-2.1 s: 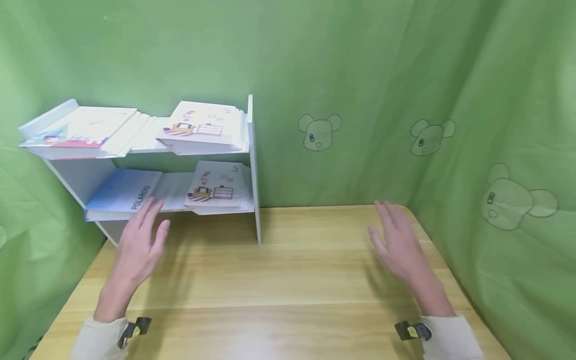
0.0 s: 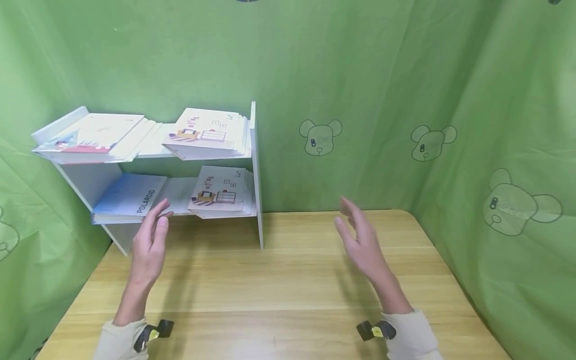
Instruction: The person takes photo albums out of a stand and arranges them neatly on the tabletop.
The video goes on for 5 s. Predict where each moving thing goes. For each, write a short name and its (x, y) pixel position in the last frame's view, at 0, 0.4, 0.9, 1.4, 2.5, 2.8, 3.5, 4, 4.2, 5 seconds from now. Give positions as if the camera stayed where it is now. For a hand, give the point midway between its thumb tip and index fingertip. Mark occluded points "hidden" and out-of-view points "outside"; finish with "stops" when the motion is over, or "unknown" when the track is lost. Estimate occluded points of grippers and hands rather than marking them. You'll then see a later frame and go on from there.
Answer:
left hand: (183, 209) (180, 203) (180, 199) (181, 195) (182, 185) (183, 182) (182, 176) (178, 167) (176, 163) (181, 151)
right hand: (353, 208) (347, 205) (337, 201) (329, 196) (307, 186) (304, 183) (290, 176) (280, 169) (277, 167) (268, 158)

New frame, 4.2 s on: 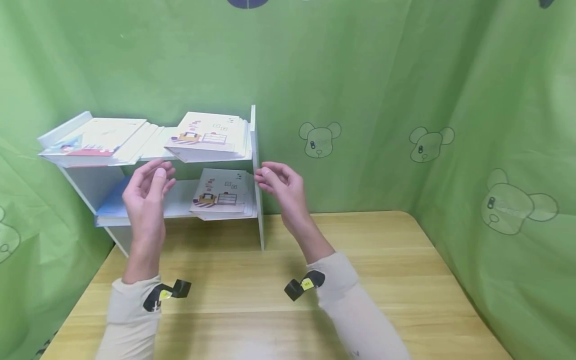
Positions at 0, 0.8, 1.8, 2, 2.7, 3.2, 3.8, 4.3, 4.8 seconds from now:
white photo album with a room illustration: (208, 136) (208, 136) (209, 135) (210, 135) (209, 137) (208, 139) (207, 143) (203, 148) (204, 155)
left hand: (178, 165) (183, 153) (186, 145) (186, 145) (181, 155) (182, 160) (183, 169) (180, 179) (182, 189)
right hand: (277, 168) (268, 160) (264, 157) (263, 157) (263, 164) (264, 167) (265, 175) (261, 180) (263, 186)

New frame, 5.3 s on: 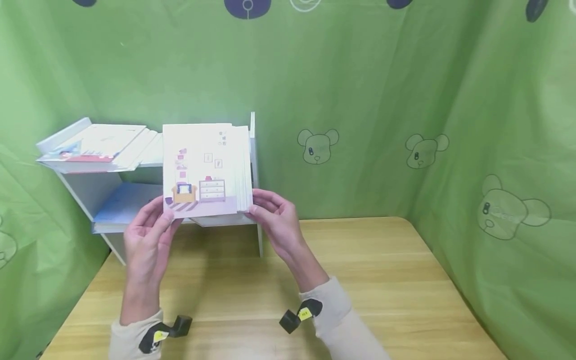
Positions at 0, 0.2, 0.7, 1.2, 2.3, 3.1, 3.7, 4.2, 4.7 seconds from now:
white photo album with a room illustration: (206, 170) (206, 174) (207, 180) (207, 183) (218, 197) (233, 201) (243, 200) (251, 200) (260, 201)
left hand: (185, 205) (185, 210) (185, 217) (184, 219) (195, 228) (211, 228) (221, 227) (229, 228) (239, 229)
right hand: (266, 201) (267, 205) (266, 212) (267, 216) (275, 225) (287, 229) (296, 227) (304, 227) (312, 227)

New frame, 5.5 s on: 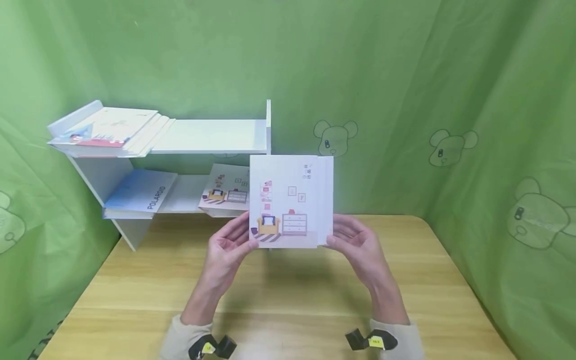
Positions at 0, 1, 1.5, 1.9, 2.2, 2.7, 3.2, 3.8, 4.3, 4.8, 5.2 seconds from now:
white photo album with a room illustration: (291, 201) (308, 203) (317, 203) (321, 203) (325, 204) (330, 204) (336, 204) (345, 204) (353, 202) (361, 203) (365, 204)
left hand: (267, 228) (284, 228) (294, 226) (299, 225) (304, 226) (309, 225) (315, 224) (324, 223) (333, 222) (342, 222) (347, 222)
right hand: (343, 229) (359, 232) (368, 231) (371, 231) (375, 231) (380, 231) (385, 230) (394, 229) (402, 228) (410, 228) (413, 229)

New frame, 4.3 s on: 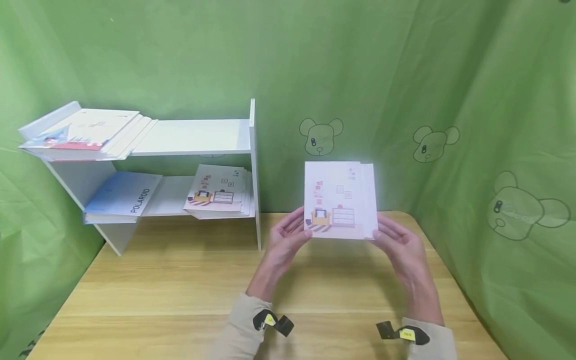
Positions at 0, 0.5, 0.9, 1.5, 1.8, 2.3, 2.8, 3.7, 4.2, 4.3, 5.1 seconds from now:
white photo album with a room illustration: (340, 200) (347, 200) (352, 201) (355, 206) (358, 207) (355, 212) (351, 217) (350, 226) (349, 229) stops
left hand: (321, 221) (329, 220) (334, 220) (340, 223) (344, 224) (343, 228) (339, 232) (340, 238) (341, 239) stops
right hand: (388, 224) (395, 224) (399, 225) (401, 227) (405, 229) (402, 232) (398, 237) (395, 243) (396, 245) (396, 245) (394, 249)

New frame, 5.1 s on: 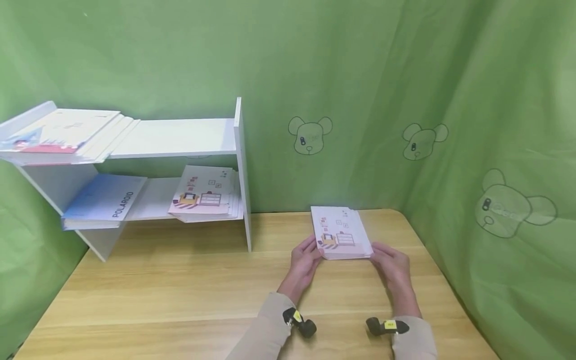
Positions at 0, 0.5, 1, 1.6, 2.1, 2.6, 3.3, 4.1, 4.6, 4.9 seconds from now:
left hand: (334, 241) (334, 242) (333, 241) (328, 241) (327, 238) (320, 233) (311, 227) (295, 225) (284, 222) (279, 219)
right hand: (385, 248) (385, 247) (384, 246) (384, 239) (378, 235) (374, 231) (368, 228) (357, 223) (348, 222) (341, 220)

